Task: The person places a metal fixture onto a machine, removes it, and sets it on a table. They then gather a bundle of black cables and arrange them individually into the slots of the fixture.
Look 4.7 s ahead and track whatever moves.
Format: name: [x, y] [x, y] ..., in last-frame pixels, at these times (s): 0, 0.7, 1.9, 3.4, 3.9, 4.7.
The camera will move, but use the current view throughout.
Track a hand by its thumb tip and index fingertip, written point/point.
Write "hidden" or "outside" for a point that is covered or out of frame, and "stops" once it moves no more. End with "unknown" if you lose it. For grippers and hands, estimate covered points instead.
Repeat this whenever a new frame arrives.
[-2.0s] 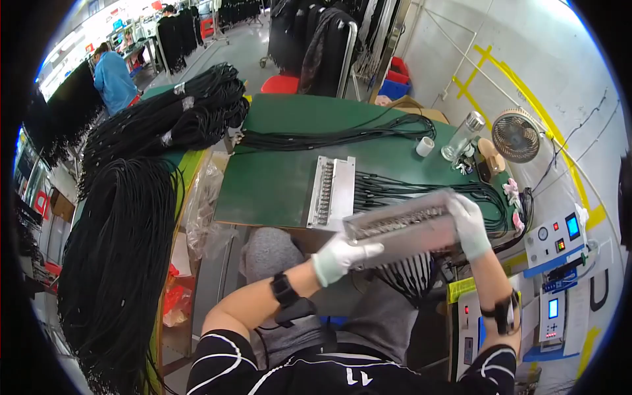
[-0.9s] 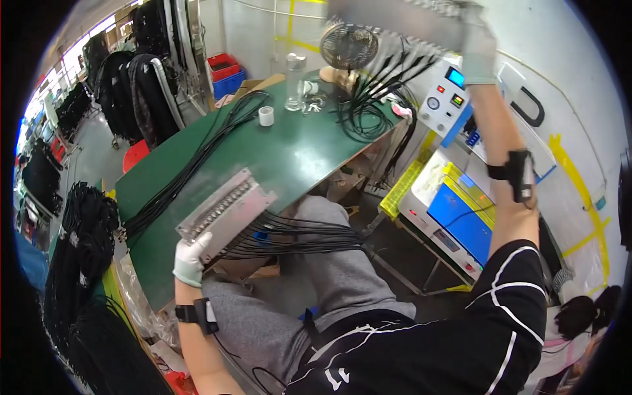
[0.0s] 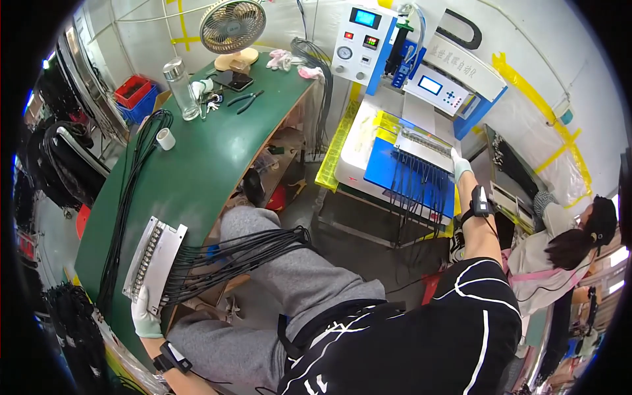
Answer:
metal cable fixture with hinged lid: [155, 263] [151, 267] [150, 264] [157, 276] [163, 259] [165, 264]
metal cable fixture loaded with black cables: [426, 149] [415, 149] [428, 135] [428, 135] [428, 135] hidden
bundle of black cables: [242, 253] [244, 250] [256, 249] [238, 262] [233, 263] [188, 268]
left hand: [142, 288]/[145, 274] [136, 293]/[142, 280] [134, 290]/[138, 279] [120, 331]/[102, 311] [153, 328]/[127, 317] [177, 311]/[141, 293]
right hand: [449, 145]/[448, 153] [437, 151]/[449, 145] [445, 219]/[452, 195] [138, 267]/[136, 263] [211, 255]/[210, 244] [184, 278]/[188, 285]

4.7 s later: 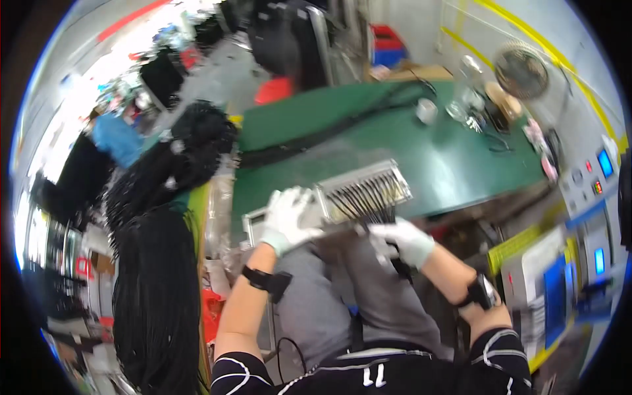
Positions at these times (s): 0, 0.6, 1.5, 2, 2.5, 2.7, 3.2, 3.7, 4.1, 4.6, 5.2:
metal cable fixture with hinged lid: [355, 196] [354, 203] [341, 205] [341, 205] [339, 207] [322, 212] [325, 217] [323, 218] [320, 220] [312, 223] [302, 227]
bundle of black cables: [380, 222] [414, 242] [322, 121] [334, 135] stops
left hand: [321, 232]/[307, 190] [349, 250]/[343, 200] [207, 156]/[225, 151] [239, 155]/[250, 164] [275, 212]/[266, 212] [276, 239]/[267, 239] [141, 242]/[139, 252] [147, 228]/[143, 238] [131, 239]/[138, 236] [130, 243]/[135, 239] [138, 240]/[135, 243]
right hand: [373, 227]/[365, 232] [410, 271]/[403, 275] [393, 68]/[389, 67] [366, 131]/[359, 111] [371, 222]/[353, 198] [362, 205]/[347, 186] [364, 191]/[356, 173] [368, 184]/[360, 171] [372, 180]/[363, 169] stops

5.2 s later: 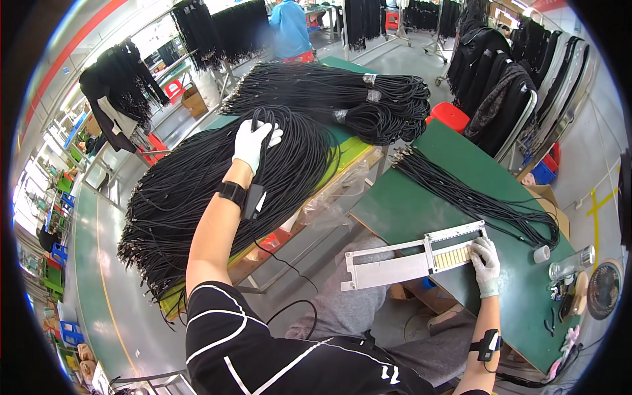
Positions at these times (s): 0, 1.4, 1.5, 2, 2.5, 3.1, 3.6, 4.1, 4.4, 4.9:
metal cable fixture with hinged lid: [429, 256] [429, 259] [507, 267] stops
bundle of black cables: [265, 133] [243, 136] [225, 142] [268, 178] [220, 181] [287, 186] [416, 247] [509, 304] [520, 308] [518, 294]
left hand: [269, 124]/[263, 124] [245, 109]/[243, 114] [223, 107]/[226, 116] [294, 209]/[287, 199] [224, 172]/[227, 161] [145, 159]/[145, 153] [283, 163]/[288, 156] [459, 254]/[455, 253] [467, 258]/[465, 256] [463, 266]/[462, 262]
right hand: [473, 256]/[474, 247] [481, 250]/[481, 242] [492, 235]/[493, 225] [263, 195]/[263, 201] [210, 200]/[222, 200] [494, 146]/[474, 151] [558, 270]/[557, 256] [540, 299]/[555, 288] [479, 278]/[496, 252] [530, 311]/[539, 298]

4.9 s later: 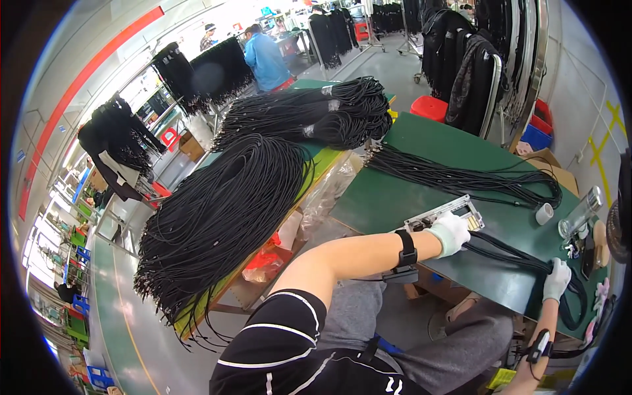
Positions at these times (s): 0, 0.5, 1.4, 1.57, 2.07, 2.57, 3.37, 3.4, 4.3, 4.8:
metal cable fixture with hinged lid: [446, 214] [446, 214] [434, 244] [429, 242] stops
bundle of black cables: [528, 262] [534, 277] [524, 274] [527, 272] [522, 268] [518, 262] [516, 256] [515, 255] [510, 252] [516, 264]
left hand: [457, 246]/[457, 242] [454, 249]/[456, 239] [404, 262]/[402, 228] [400, 257]/[399, 229] [414, 221]/[415, 215] [427, 247]/[423, 243] [421, 242]/[419, 241] [421, 242]/[419, 241] [419, 235]/[413, 233] [411, 230]/[410, 227]
right hand: [549, 277]/[555, 261] [466, 259]/[468, 247] [469, 247]/[475, 231] [474, 237]/[483, 223] [470, 233]/[473, 225] [431, 260]/[435, 247] [425, 254]/[430, 247] [424, 253]/[429, 247] [440, 254]/[442, 250] [447, 253]/[448, 248]

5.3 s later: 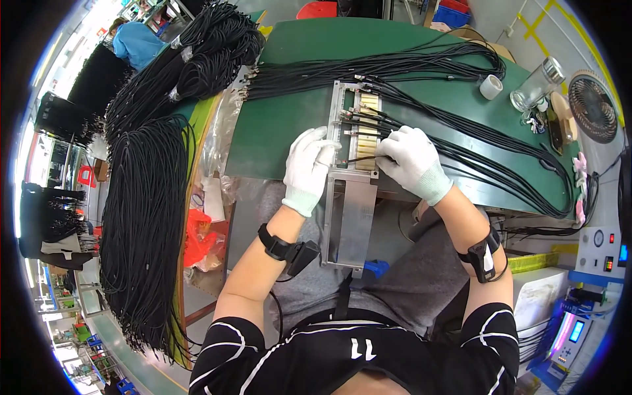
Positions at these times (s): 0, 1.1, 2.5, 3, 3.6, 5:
left hand: [328, 148]/[334, 145] [342, 152]/[333, 150] [340, 150]/[339, 144] [354, 159]/[349, 150] [355, 160]/[343, 156] [328, 142]/[327, 140]
right hand: [382, 160]/[383, 154] [389, 147]/[390, 141] [384, 159]/[381, 154] [397, 135]/[398, 127] [357, 172]/[363, 158] [386, 153]/[390, 150]

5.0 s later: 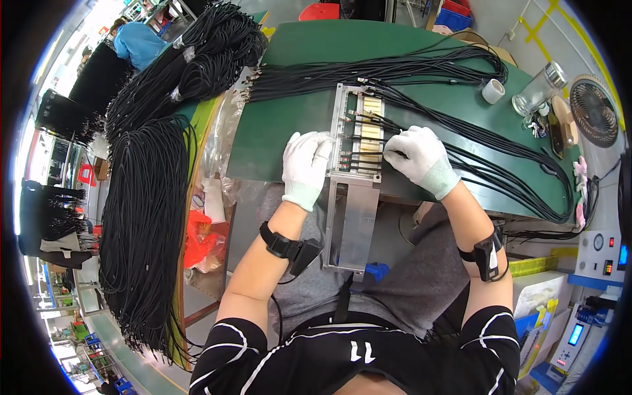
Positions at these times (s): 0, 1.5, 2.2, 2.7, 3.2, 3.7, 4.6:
left hand: [330, 145]/[328, 143] [329, 139]/[325, 136] [361, 156]/[361, 144] [365, 146]/[358, 130] [354, 143]/[343, 144] [332, 131]/[326, 129] [356, 146]/[352, 134]
right hand: [388, 156]/[391, 153] [392, 143]/[392, 138] [393, 144]/[394, 140] [408, 127]/[412, 124] [379, 156]/[378, 144] [386, 136]/[387, 131] [397, 121]/[400, 115]

